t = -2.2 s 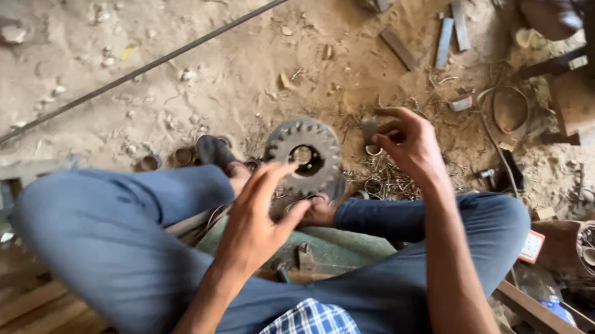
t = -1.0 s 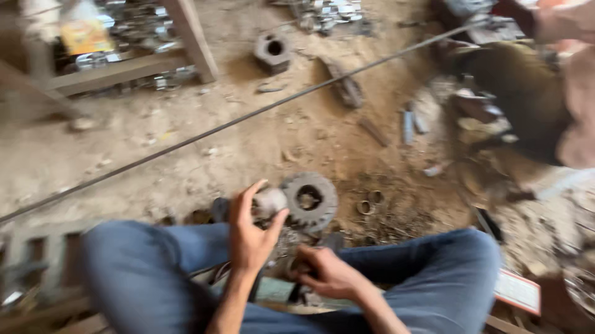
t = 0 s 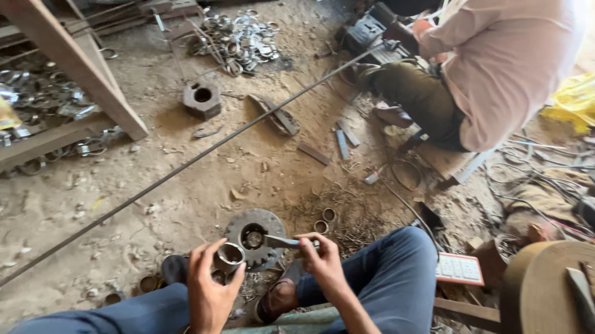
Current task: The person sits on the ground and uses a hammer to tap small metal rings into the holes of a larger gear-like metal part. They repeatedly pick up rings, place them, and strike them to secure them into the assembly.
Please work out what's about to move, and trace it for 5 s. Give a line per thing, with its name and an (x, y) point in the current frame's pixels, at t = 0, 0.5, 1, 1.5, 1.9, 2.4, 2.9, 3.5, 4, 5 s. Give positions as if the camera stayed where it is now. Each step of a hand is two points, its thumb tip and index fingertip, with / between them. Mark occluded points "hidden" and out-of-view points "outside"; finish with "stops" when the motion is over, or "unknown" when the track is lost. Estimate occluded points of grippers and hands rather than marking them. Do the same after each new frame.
short steel sleeve ring: (229, 257) (237, 252) (245, 246) (245, 253) (243, 248) (239, 250) (240, 246) (235, 243) (239, 246) (231, 249)
flat metal scraper tool: (290, 243) (291, 244) (270, 249) (242, 261) (243, 254) (257, 250) (266, 243) (270, 238) (268, 241) (261, 247)
left hand: (240, 266)/(220, 241) (247, 258)/(230, 233) (258, 257)/(235, 225) (257, 260)/(236, 226) (254, 258)/(237, 238) (253, 258)/(234, 237) (254, 254)/(235, 234) (249, 250)/(233, 233) stops
right hand: (298, 242)/(293, 241) (291, 244)/(292, 239) (286, 246)/(288, 240) (258, 247)/(269, 252) (261, 243)/(271, 249) (267, 244)/(275, 247) (273, 238)/(280, 244) (269, 235)/(278, 238) (267, 234)/(275, 238) (261, 242)/(269, 244)

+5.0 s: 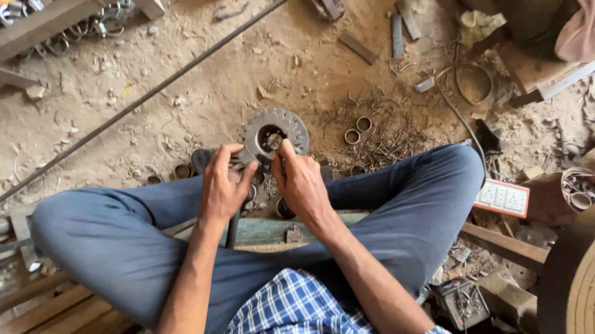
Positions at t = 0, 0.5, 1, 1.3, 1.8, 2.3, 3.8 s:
flat metal scraper tool: (271, 161) (287, 154) (282, 157) (281, 154) (291, 153) (271, 160) (282, 158)
right hand: (276, 154)/(286, 156) (289, 150)/(298, 155) (289, 150)/(300, 154) (287, 151)/(298, 151) (290, 148)/(298, 152) (278, 156)/(287, 156) (286, 147)/(293, 153)

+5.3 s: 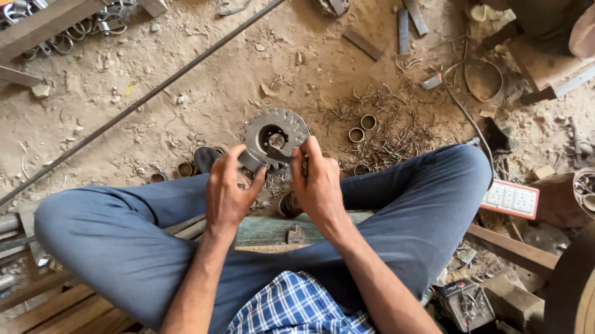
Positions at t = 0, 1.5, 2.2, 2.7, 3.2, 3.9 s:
right hand: (289, 151)/(296, 156) (278, 151)/(288, 156) (281, 160)/(291, 158) stops

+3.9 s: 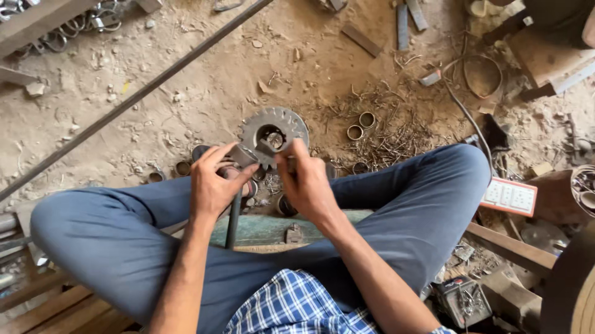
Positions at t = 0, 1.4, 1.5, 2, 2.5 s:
flat metal scraper tool: (272, 152) (266, 164) (269, 159) (262, 161) (264, 153)
right hand: (277, 160)/(285, 158) (266, 163)/(280, 167) stops

